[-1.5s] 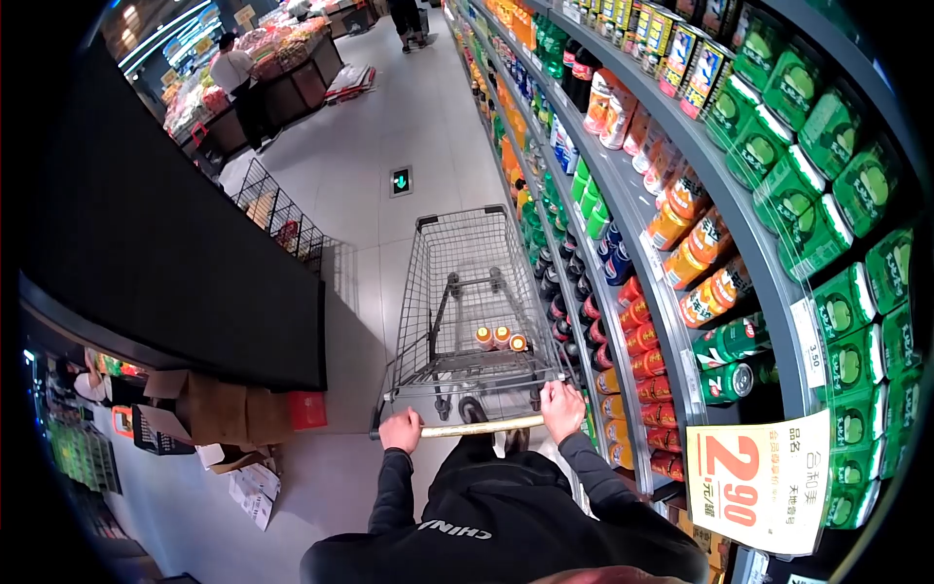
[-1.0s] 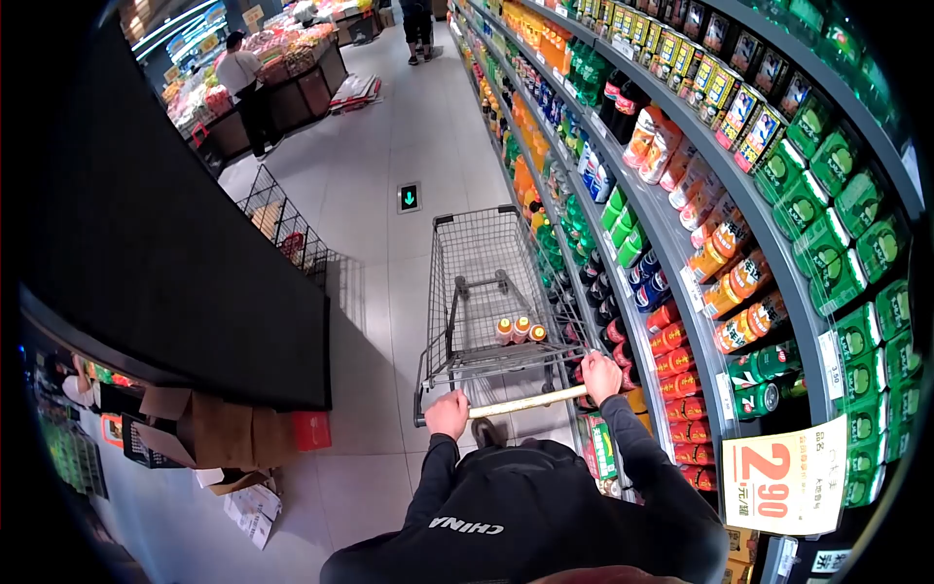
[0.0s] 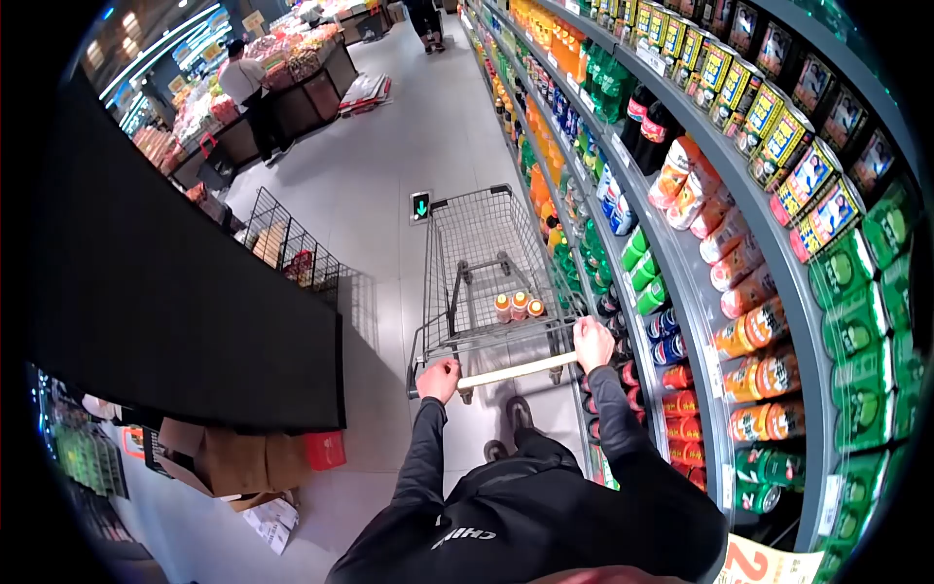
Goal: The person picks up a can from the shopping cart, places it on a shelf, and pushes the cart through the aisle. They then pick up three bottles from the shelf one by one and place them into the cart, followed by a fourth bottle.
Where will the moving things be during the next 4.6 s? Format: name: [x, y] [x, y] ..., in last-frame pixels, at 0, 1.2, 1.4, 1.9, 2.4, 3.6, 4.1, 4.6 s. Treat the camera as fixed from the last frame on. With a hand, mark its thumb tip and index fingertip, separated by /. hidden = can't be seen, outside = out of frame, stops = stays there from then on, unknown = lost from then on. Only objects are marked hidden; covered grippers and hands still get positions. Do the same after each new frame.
wire shopping cart: [486, 282] [462, 231] [458, 227] [453, 214] [459, 198] [458, 183] [434, 193] [433, 192]
left hand: [453, 362]/[453, 367] [458, 311]/[460, 316] [460, 306]/[460, 309] [449, 285]/[450, 286] [446, 270]/[447, 272] [438, 245]/[438, 248] stops
right hand: [580, 320]/[585, 327] [561, 262]/[566, 272] [559, 258]/[564, 269] [554, 248]/[560, 258] [550, 234]/[555, 243] [539, 216]/[543, 222] [539, 215]/[545, 224] [544, 221]/[552, 222]

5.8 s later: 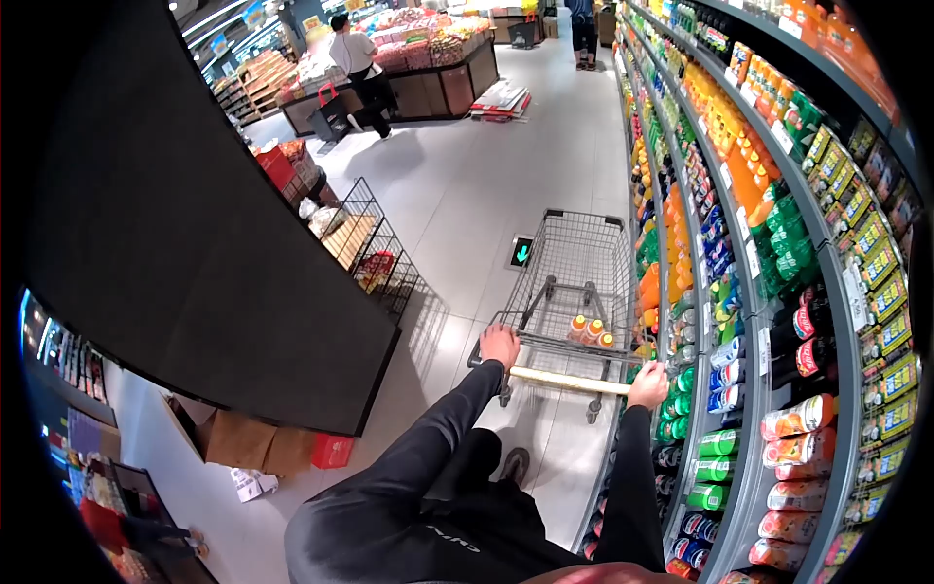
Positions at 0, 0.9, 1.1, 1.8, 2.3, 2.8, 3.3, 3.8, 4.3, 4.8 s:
wire shopping cart: [571, 293] [571, 291] [565, 288] [538, 279] [546, 276] [570, 276] [586, 274] [599, 285] [577, 320] [564, 324]
left hand: [515, 335]/[509, 334] [510, 330]/[505, 333] [507, 328]/[503, 330] [500, 326]/[497, 325] [509, 325]/[505, 327] [514, 320]/[510, 320] [517, 310]/[514, 311] [524, 315]/[514, 318] [519, 316]/[514, 316] [515, 310]/[511, 310]
right hand: [654, 361]/[654, 369] [648, 363]/[648, 371] [646, 364]/[646, 371] [632, 360]/[636, 369] [641, 356]/[643, 365] [649, 347]/[648, 356] [653, 336]/[652, 344] [657, 337]/[659, 340] [652, 341]/[652, 347] [643, 338]/[644, 344]

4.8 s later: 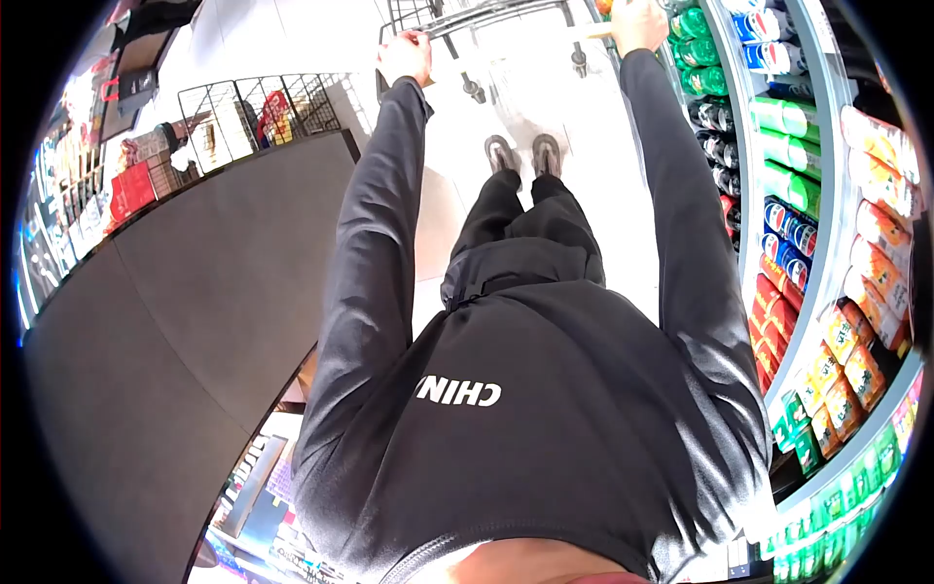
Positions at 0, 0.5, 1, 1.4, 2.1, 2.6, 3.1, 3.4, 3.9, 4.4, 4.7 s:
wire shopping cart: [496, 12] outside outside outside outside outside outside outside outside outside outside
left hand: [421, 36]/[417, 39] [416, 24]/[413, 29] [416, 15]/[418, 20] [418, 7]/[418, 11] outside/[414, 3] outside outside outside outside outside outside

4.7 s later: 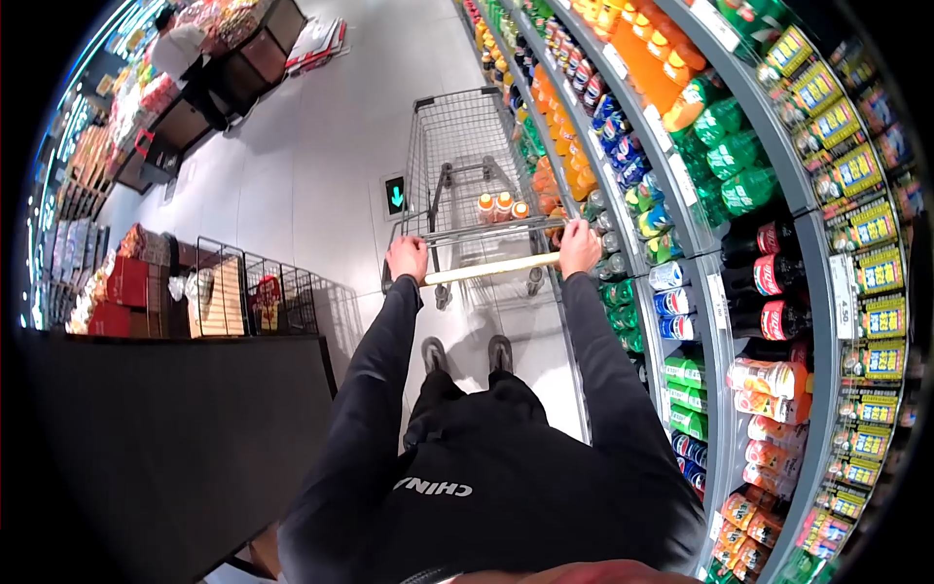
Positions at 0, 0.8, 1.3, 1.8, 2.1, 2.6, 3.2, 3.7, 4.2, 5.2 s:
wire shopping cart: [467, 174] [484, 187] stops
left hand: [421, 243]/[421, 245] [386, 319]/[391, 317] [343, 358]/[350, 358] [322, 311]/[322, 307] [328, 241]/[333, 245] [308, 190]/[312, 194] [315, 186]/[322, 186] [369, 179]/[371, 186] [391, 169]/[392, 176] [449, 139]/[447, 144]
right hand: [576, 221]/[577, 230] [417, 272]/[421, 275] [370, 340]/[378, 343] [344, 252]/[346, 260] [383, 239]/[383, 247] [377, 247]/[383, 256] [359, 249]/[362, 259] [385, 224]/[383, 231] [397, 193]/[392, 195] [583, 72]/[574, 77]

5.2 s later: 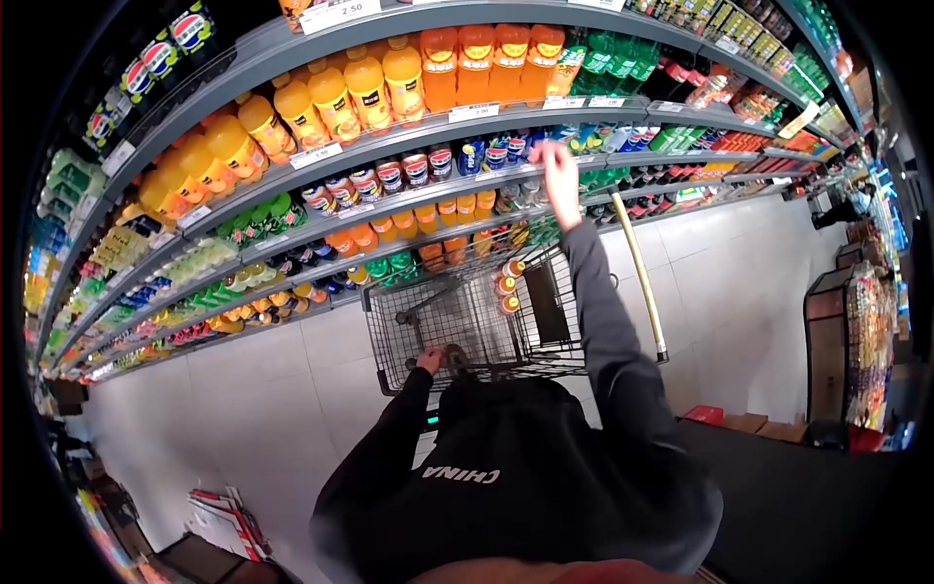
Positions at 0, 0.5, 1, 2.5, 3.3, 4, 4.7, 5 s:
orange drink bottle with orange cap: [541, 63] [539, 65] [539, 68] [512, 261] [491, 348] [501, 341] [509, 325] [500, 326]
left hand: [442, 347]/[444, 350] [431, 359]/[434, 358] [499, 117]/[500, 125] [530, 273]/[511, 250] [508, 354]/[495, 331] [517, 349]/[504, 331] [521, 324]/[516, 307] [514, 327]/[507, 310]
right hand: [547, 146]/[538, 159] [544, 31]/[562, 34] [542, 34]/[558, 37] [515, 256]/[512, 244] [496, 339]/[497, 331] [510, 334]/[509, 325] [522, 317]/[523, 306] [515, 319]/[514, 308]

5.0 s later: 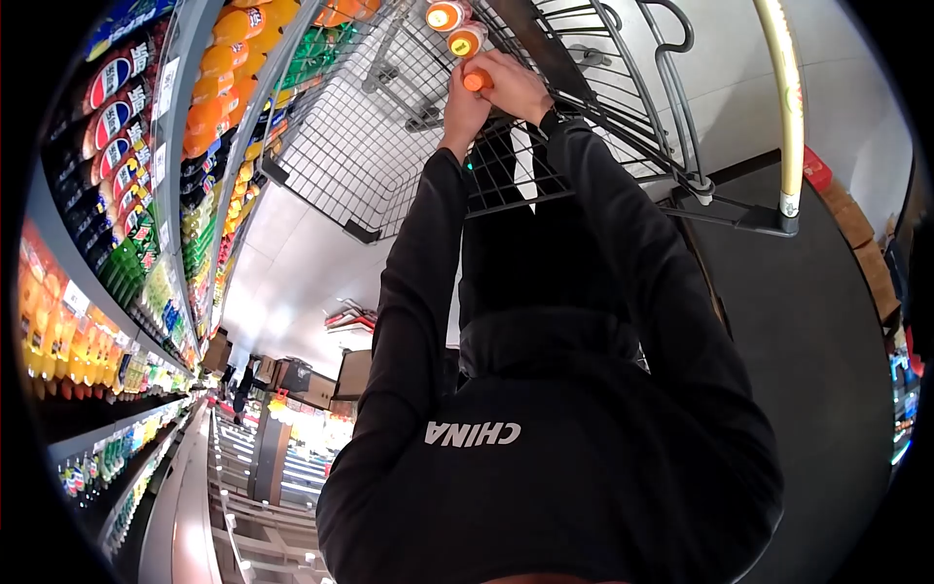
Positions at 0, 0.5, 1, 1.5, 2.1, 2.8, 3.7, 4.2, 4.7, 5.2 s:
orange drink bottle with orange cap: [476, 82] [475, 80] [511, 69] [505, 73] stops
left hand: [493, 88]/[471, 62] [494, 90]/[473, 64] [464, 118]/[468, 112] [398, 183]/[406, 175] [409, 180]/[416, 177] [460, 190]/[464, 185] [213, 189]/[233, 175] unknown
right hand: [481, 88]/[471, 68] [487, 88]/[471, 66] [516, 85]/[532, 64] [513, 122]/[521, 87] [482, 175]/[472, 172] [567, 208]/[555, 201] [480, 150]/[455, 141] unknown

